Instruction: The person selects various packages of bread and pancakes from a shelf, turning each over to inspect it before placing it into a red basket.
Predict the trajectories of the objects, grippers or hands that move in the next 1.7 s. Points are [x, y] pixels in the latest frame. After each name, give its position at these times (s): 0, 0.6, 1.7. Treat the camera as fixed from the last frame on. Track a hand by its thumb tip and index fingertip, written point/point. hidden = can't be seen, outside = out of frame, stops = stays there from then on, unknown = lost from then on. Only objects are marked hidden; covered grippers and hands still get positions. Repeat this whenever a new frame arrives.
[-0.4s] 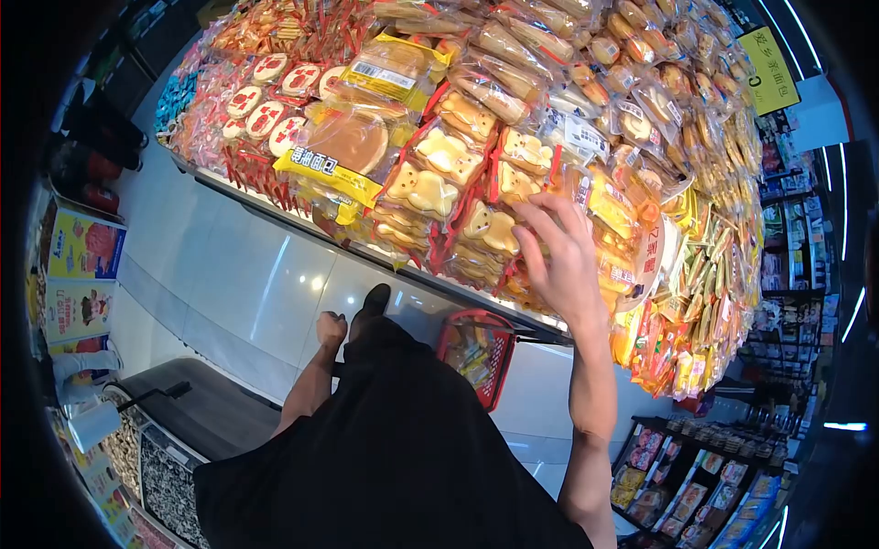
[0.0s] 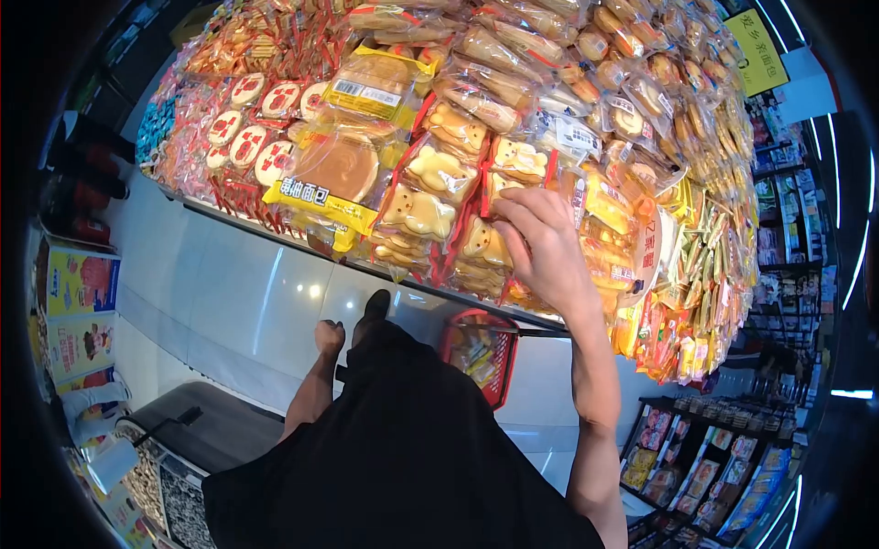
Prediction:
right hand: [509, 226]/[507, 206] [550, 275]/[588, 222] [561, 260]/[571, 223]

